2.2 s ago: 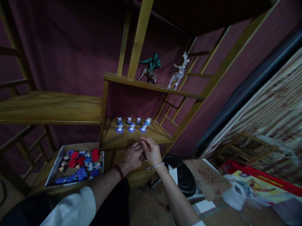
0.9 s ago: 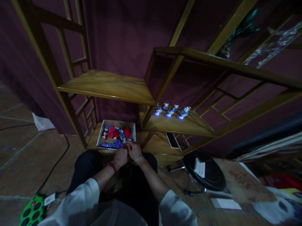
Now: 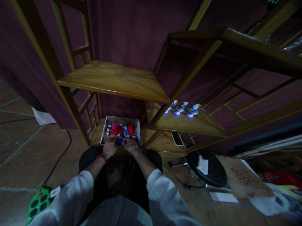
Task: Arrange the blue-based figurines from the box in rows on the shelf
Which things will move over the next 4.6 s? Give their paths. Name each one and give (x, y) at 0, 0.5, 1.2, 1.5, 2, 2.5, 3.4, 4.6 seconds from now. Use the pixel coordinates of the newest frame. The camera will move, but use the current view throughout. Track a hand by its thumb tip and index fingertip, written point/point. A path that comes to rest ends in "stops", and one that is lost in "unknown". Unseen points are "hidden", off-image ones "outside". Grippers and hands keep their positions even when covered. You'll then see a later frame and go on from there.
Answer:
right hand: (124, 143)/(124, 141) (122, 144)/(124, 140) (133, 141)/(131, 138) (131, 141)/(130, 138) (132, 141)/(130, 138) (130, 135)/(127, 132) (124, 129)/(122, 127) unknown

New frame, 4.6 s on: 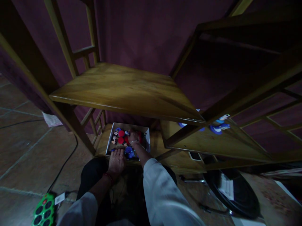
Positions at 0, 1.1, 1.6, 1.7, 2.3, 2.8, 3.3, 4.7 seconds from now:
small blue-and-white figurine with blue base: hidden (132, 144) (137, 152) (138, 152) (139, 152) (138, 151) stops
left hand: (124, 156)/(124, 150) (123, 157)/(124, 152) (124, 157)/(124, 153) (124, 156)/(124, 153) (127, 156)/(130, 153) (127, 155)/(130, 149) stops

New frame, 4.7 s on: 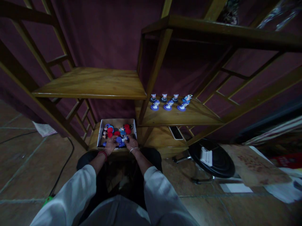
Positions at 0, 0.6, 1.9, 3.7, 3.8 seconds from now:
small blue-and-white figurine with blue base: (125, 139) (124, 139) (122, 139) (119, 141) (120, 141)
right hand: (126, 141)/(125, 136) (124, 141)/(124, 136) (121, 139)/(122, 136) (119, 141)/(120, 136) (119, 141)/(120, 136)

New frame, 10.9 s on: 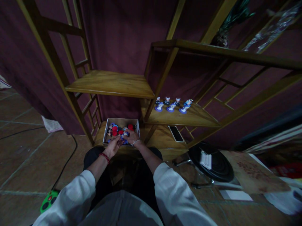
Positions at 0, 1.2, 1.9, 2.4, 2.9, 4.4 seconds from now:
small blue-and-white figurine with blue base: (126, 134) (126, 135) (126, 135) (127, 133) (127, 132) (152, 135)
left hand: (121, 136)/(119, 137) (121, 138)/(121, 137) (121, 135)/(123, 137) (123, 136)/(123, 136) (123, 134)/(124, 135) (147, 139)/(149, 135)
right hand: (124, 137)/(123, 133) (125, 137)/(124, 133) (125, 137)/(124, 134) (126, 136)/(125, 132) (127, 135)/(125, 131) (153, 137)/(149, 133)

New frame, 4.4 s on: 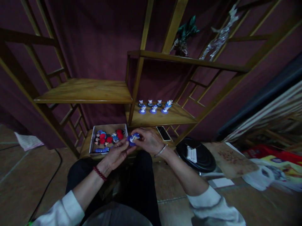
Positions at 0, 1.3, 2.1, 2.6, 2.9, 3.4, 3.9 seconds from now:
small blue-and-white figurine with blue base: (134, 138) (155, 120) (152, 119) stops
left hand: (129, 142)/(131, 138) (154, 123)/(154, 123) (152, 125)/(155, 125) stops
right hand: (135, 140)/(131, 136) (156, 121)/(153, 117) (152, 121)/(148, 117) (151, 121)/(149, 119) (151, 121)/(149, 119) (152, 121)/(148, 117) (152, 121)/(150, 115)

